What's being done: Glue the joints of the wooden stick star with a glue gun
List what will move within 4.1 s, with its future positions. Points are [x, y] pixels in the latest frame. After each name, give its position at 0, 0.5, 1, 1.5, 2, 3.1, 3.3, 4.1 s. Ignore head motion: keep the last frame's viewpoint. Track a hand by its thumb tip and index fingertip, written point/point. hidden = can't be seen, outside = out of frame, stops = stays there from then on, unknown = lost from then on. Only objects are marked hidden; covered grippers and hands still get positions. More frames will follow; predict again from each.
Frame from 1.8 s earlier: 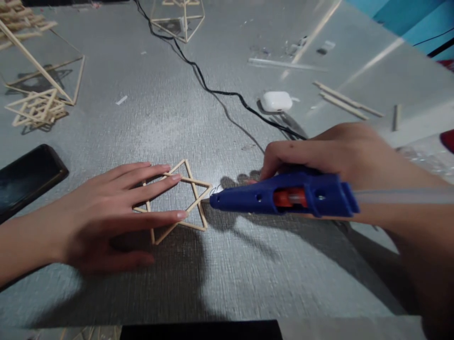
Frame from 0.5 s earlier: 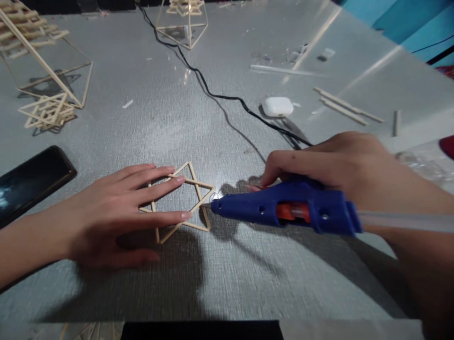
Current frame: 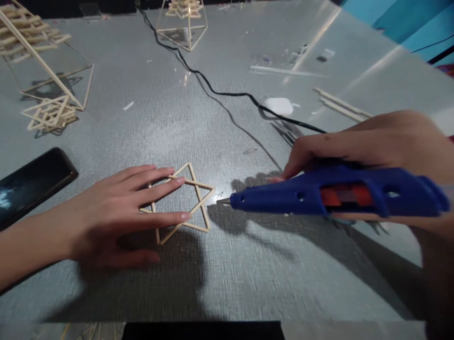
blue hot glue gun: [333, 195] [294, 198] [292, 200] [308, 181] [352, 171] [329, 175] [338, 158] [306, 229]
left hand: [152, 243]/[186, 220] [154, 242]/[191, 218] [154, 242]/[191, 220] [154, 233]/[186, 218] [152, 230]/[191, 209] [152, 231]/[189, 219] [154, 239]/[194, 208] [157, 239]/[194, 212]
right hand: [292, 192]/[293, 190] [266, 198]/[277, 194] [259, 197]/[274, 194] [290, 182]/[290, 185] [291, 181]/[300, 170] [284, 187]/[290, 174] [296, 169]/[307, 164] [282, 197]/[274, 187]

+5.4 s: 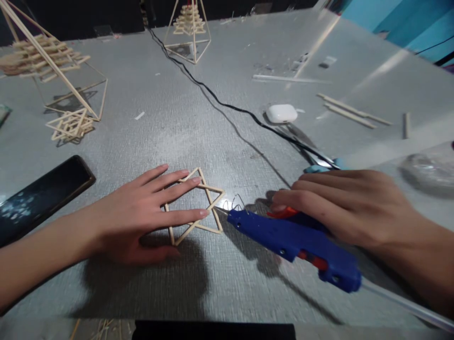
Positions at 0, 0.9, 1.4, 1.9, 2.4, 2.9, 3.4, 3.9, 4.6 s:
blue hot glue gun: [299, 245] [299, 244] [300, 245] [298, 241] [308, 237] [301, 235] [338, 227] [303, 211] [284, 184]
right hand: [288, 200]/[276, 204] [289, 200]/[280, 208] [287, 202]/[279, 209] [289, 197]/[279, 206] [293, 195]/[279, 200] [289, 191]/[274, 196] [291, 198]/[289, 201] [280, 215]/[278, 205] [276, 194]/[288, 196]

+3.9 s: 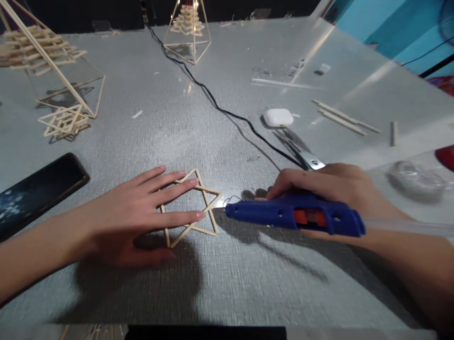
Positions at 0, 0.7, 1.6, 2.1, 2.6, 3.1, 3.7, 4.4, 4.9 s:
blue hot glue gun: [298, 214] [280, 187] [274, 190] [271, 188] [328, 150] [300, 158] [288, 213] [282, 254] [273, 255]
flat six-pointed wooden stick star: [184, 208] [185, 208] [186, 208] [185, 208] [186, 207] [182, 207] [172, 209] [174, 203] [176, 203]
left hand: [168, 245]/[202, 219] [169, 248]/[202, 219] [169, 247]/[202, 219] [169, 247]/[202, 219] [169, 245]/[203, 218] [171, 250]/[187, 176] [182, 258]/[175, 169] [182, 249]/[192, 183] [183, 242]/[190, 177]
right hand: [276, 218]/[273, 207] [272, 197]/[284, 199] [268, 198]/[284, 198] [268, 196]/[284, 196] [293, 180]/[322, 171] [287, 175]/[309, 174] [263, 194]/[269, 191] [265, 202]/[255, 207] [259, 208]/[248, 211]

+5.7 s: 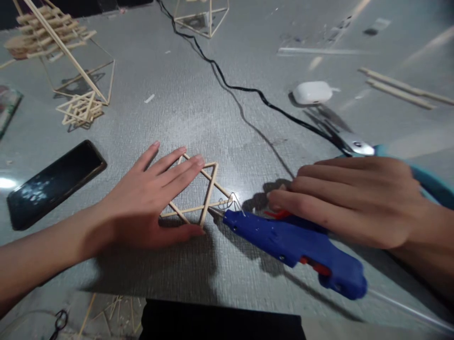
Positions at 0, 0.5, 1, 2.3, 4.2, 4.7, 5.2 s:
blue hot glue gun: [298, 246] [300, 246] [301, 247] [301, 249] [362, 184] [310, 179] [272, 176]
right hand: [272, 203]/[272, 203] [277, 203]/[274, 203] [282, 204]/[273, 201] [286, 204]/[273, 204] [316, 193]/[297, 177] unknown

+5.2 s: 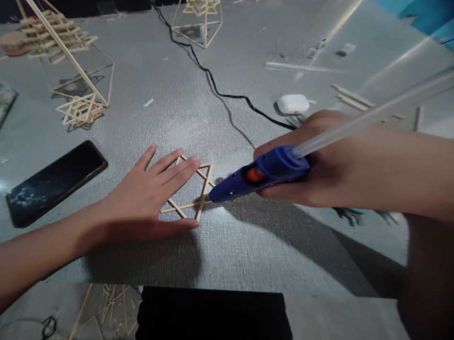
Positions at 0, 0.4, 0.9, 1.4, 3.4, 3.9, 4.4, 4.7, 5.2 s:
blue hot glue gun: [259, 175] [256, 177] [270, 182] [263, 181] hidden [383, 41] [307, 146] [262, 177] [260, 178]
left hand: [201, 228]/[201, 164] [201, 229]/[201, 164] [200, 228]/[200, 164] [200, 229]/[201, 164] [198, 228]/[203, 164] [194, 226]/[201, 159] [194, 222]/[207, 174] stops
right hand: [259, 188]/[271, 190] [258, 189]/[273, 193] [262, 190]/[277, 199] [263, 189]/[270, 195] unknown

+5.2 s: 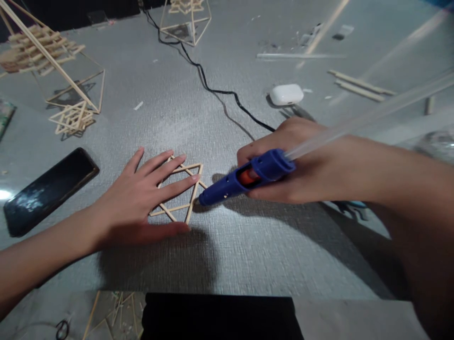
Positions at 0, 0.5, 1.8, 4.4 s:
flat six-pointed wooden stick star: [178, 192] [178, 191] [178, 192] [156, 206]
left hand: [186, 226]/[198, 178] [188, 229]/[199, 179] [189, 230]/[199, 179] [161, 235]/[184, 182]

